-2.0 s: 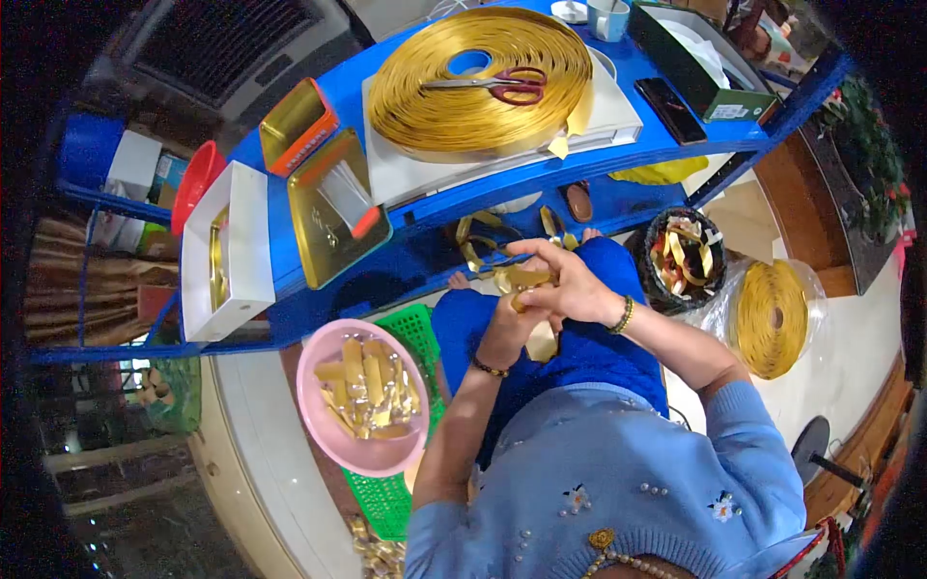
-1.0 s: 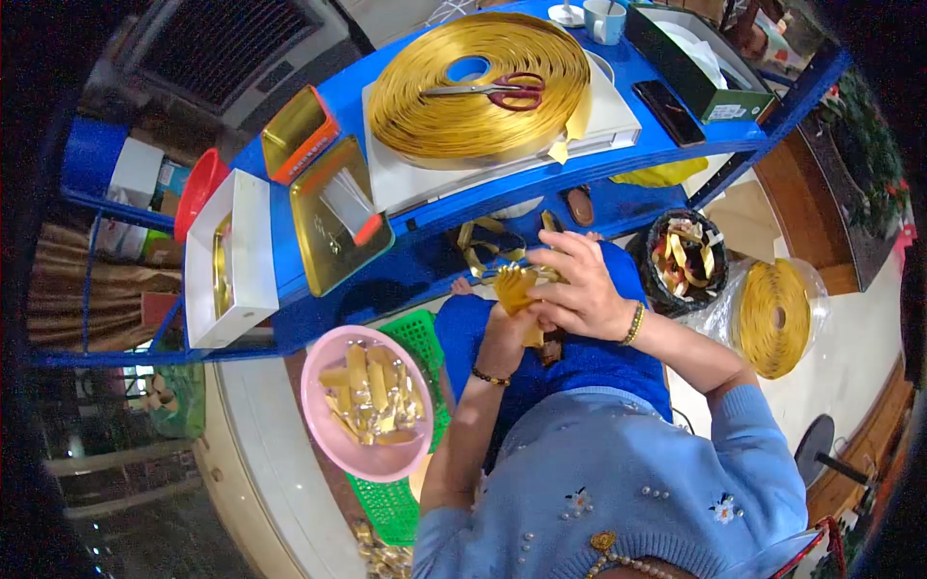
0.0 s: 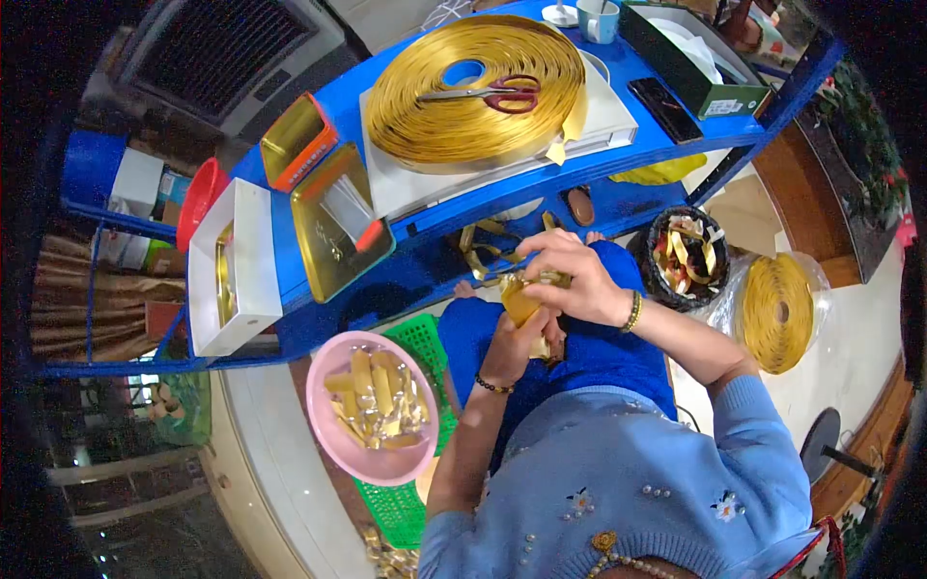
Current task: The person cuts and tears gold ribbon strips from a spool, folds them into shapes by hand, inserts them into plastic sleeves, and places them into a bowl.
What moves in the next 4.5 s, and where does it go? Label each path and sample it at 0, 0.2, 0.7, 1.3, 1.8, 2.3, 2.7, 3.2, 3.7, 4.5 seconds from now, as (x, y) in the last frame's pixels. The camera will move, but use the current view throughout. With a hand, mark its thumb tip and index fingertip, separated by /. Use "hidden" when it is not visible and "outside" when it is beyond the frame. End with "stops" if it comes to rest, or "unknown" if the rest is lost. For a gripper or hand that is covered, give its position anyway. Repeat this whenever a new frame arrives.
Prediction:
folded gold ribbon bundle: (521, 301) (520, 300) (525, 305) (522, 301) (522, 305) (529, 301) (534, 307) (509, 296) (530, 301) (537, 320)
left hand: (544, 307)/(555, 316) (540, 304)/(551, 313) (546, 307)/(557, 315) (537, 297)/(550, 318) (538, 306)/(544, 330) (545, 302)/(562, 312) (531, 289)/(542, 288) (488, 278)/(511, 271) (527, 288)/(543, 289) (529, 291)/(540, 283)
right hand: (532, 293)/(531, 270) (529, 293)/(519, 259) (523, 297)/(522, 297) (530, 287)/(528, 268) (533, 309)/(505, 292) (537, 299)/(527, 255) (528, 287)/(524, 238) (534, 314)/(522, 286) (520, 292)/(522, 282) (514, 290)/(510, 257)

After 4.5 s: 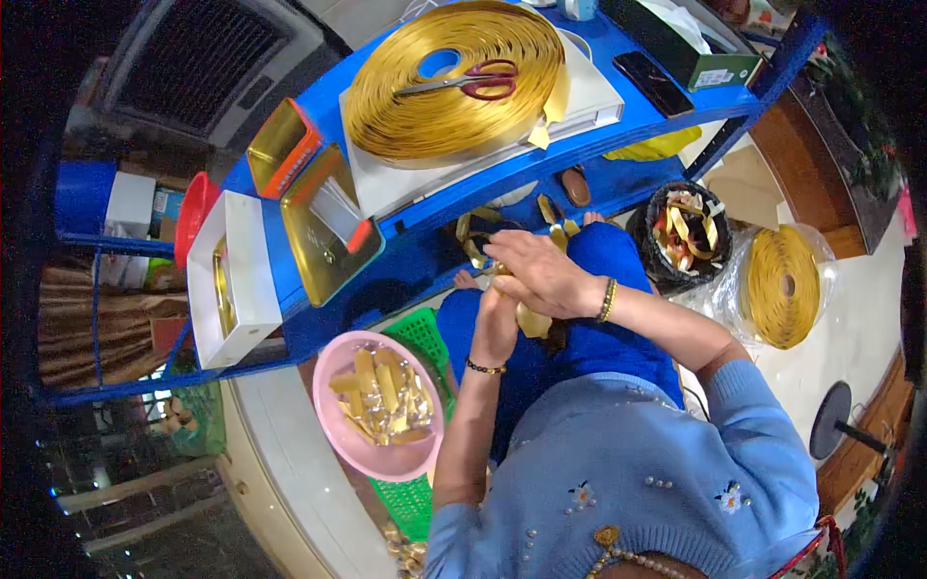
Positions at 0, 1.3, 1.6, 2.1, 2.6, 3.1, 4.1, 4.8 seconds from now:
folded gold ribbon bundle: (529, 313) (511, 285) (502, 292) (515, 309) (484, 291) (469, 290) (462, 269) (485, 266)
left hand: (519, 283)/(530, 273) (492, 270)/(493, 267) (479, 273)/(490, 257) (503, 273)/(511, 262) (453, 261)/(470, 250) (440, 263)/(459, 252) (338, 226)/(334, 241) (334, 235)/(338, 240)
right hand: (502, 283)/(497, 249) (516, 304)/(508, 274) (517, 310)/(508, 305) (495, 285)/(484, 256) (505, 319)/(514, 296) (496, 337)/(490, 306) (491, 288)/(491, 280) (515, 287)/(513, 279)

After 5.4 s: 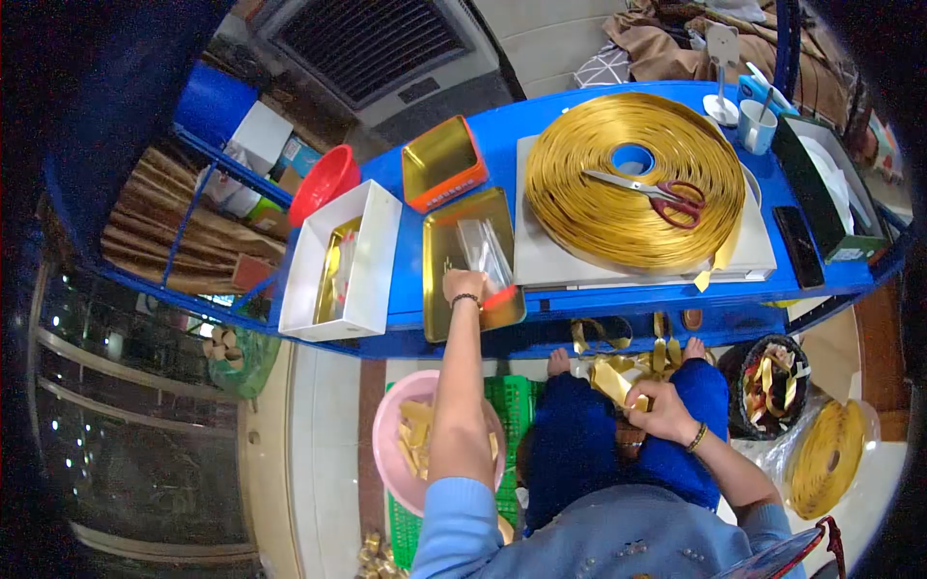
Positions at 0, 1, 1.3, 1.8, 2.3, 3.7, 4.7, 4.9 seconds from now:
folded gold ribbon bundle: (614, 384) (615, 372) (594, 380) (601, 382) (602, 376) (594, 378) (589, 359) (591, 373)
clear plastic sleeve: (484, 258) (512, 320) (533, 329) (552, 330) (564, 335) (567, 349) (579, 346) (580, 361)
left hand: (480, 276)/(473, 282) (523, 319)/(521, 328) (548, 332)/(549, 338) (579, 353)/(573, 344) (586, 351)/(577, 346) (566, 335)/(578, 329) (588, 350)/(612, 350) (578, 341)/(595, 340)
right hand: (630, 413)/(633, 406) (633, 405)/(637, 399) (614, 412)/(619, 406) (617, 410)/(623, 405) (618, 402)/(622, 396) (616, 411)/(613, 386) (613, 398)/(613, 392) (615, 402)/(612, 393)

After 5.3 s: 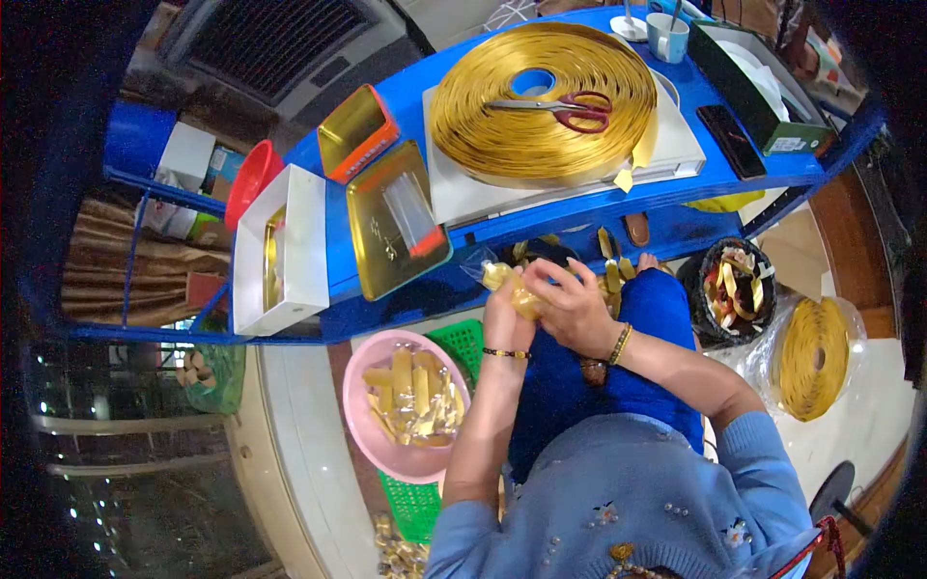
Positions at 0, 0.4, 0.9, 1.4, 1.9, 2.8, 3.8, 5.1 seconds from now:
folded gold ribbon bundle: (514, 291) (530, 306) (519, 304) (520, 296) (515, 311) (520, 332) (517, 326) (516, 339)
clear plastic sleeve: (503, 282) (524, 300) (516, 301) (520, 296) (515, 311) (522, 334) (517, 329) (517, 341)
left hand: (511, 271)/(526, 263) (511, 279)/(528, 276) (517, 284)/(535, 281) (503, 279)/(521, 272) (490, 290)/(514, 284) (527, 359)/(532, 360) (520, 355)/(526, 357) (523, 365)/(523, 365)
right hand: (545, 318)/(534, 304) (554, 324)/(546, 315) (550, 331)/(542, 327) (557, 313)/(558, 290) (546, 351)/(546, 345) (551, 377)/(547, 363) (686, 275)/(689, 264) (543, 356)/(546, 354)

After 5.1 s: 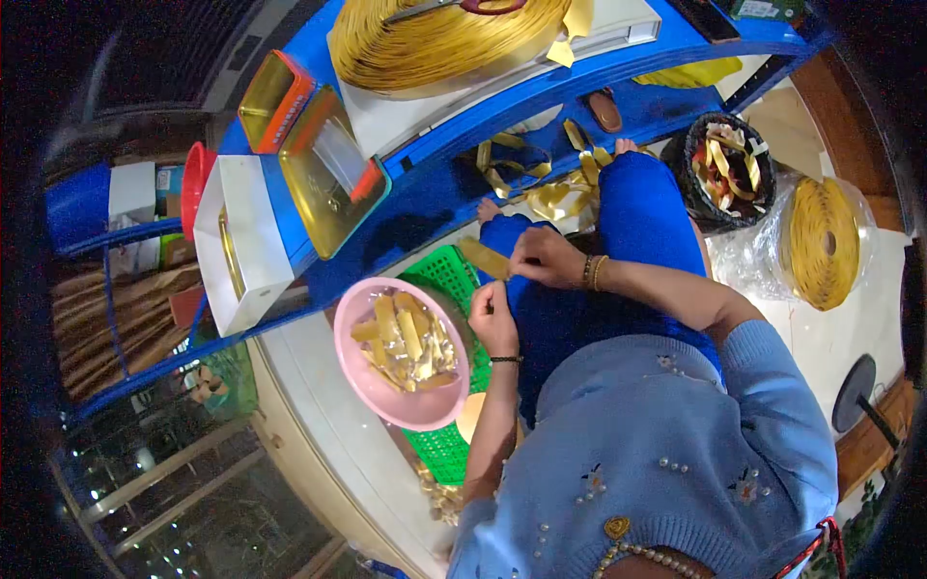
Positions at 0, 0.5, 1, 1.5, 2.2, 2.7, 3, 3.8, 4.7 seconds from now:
folded gold ribbon bundle: (485, 259) (483, 256) (481, 256) (381, 305) hidden hidden hidden hidden hidden
clear plastic sleeve: (487, 261) (485, 257) (482, 257) (381, 305) hidden hidden hidden hidden hidden
long notched gold ribbon strip: (565, 195) (565, 195) (565, 195) (565, 195) (583, 191) (602, 187) (614, 185) (463, 26) (416, 163)
left hand: (500, 285)/(500, 285) (499, 281)/(499, 279) (501, 278)/(503, 287) (410, 320)/(405, 322) (469, 261)/(438, 269) (539, 198)/(494, 184) (600, 168)/(563, 125) unknown
right hand: (518, 272)/(522, 268) (512, 266)/(519, 262) (510, 265)/(521, 256) (570, 199)/(575, 198) (614, 181)/(618, 181) (592, 175)/(595, 171) (628, 138)/(621, 130) (701, 111)/(657, 17) (721, 177)/(717, 169)

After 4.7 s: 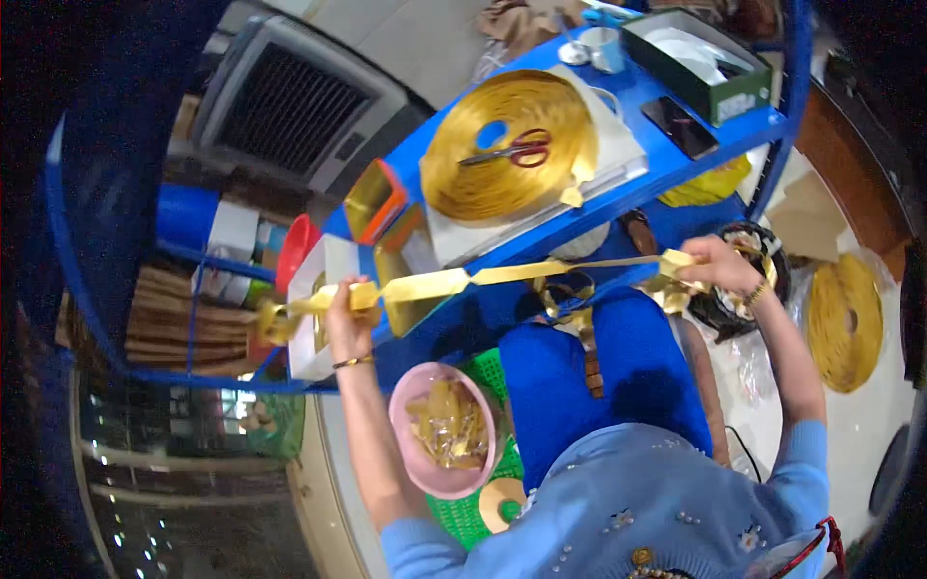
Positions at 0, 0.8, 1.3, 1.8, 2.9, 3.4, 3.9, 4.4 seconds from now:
long notched gold ribbon strip: (478, 276) (495, 289) (489, 301) (502, 323) (497, 326) (507, 327) (506, 324) (503, 345)
left hand: (339, 282)/(352, 277) (323, 327)/(331, 319) (309, 337)/(315, 328) (292, 344)/(299, 339) (382, 317)/(388, 312) (474, 316)/(483, 311) (437, 326)/(446, 318) (422, 338)/(430, 329)
right hand: (679, 275)/(680, 270) (663, 254)/(665, 253) (642, 278)/(647, 271) (653, 313)/(650, 303) (653, 326)/(655, 321) (531, 357)/(519, 334) (539, 352)/(538, 348) (550, 351)/(547, 348)

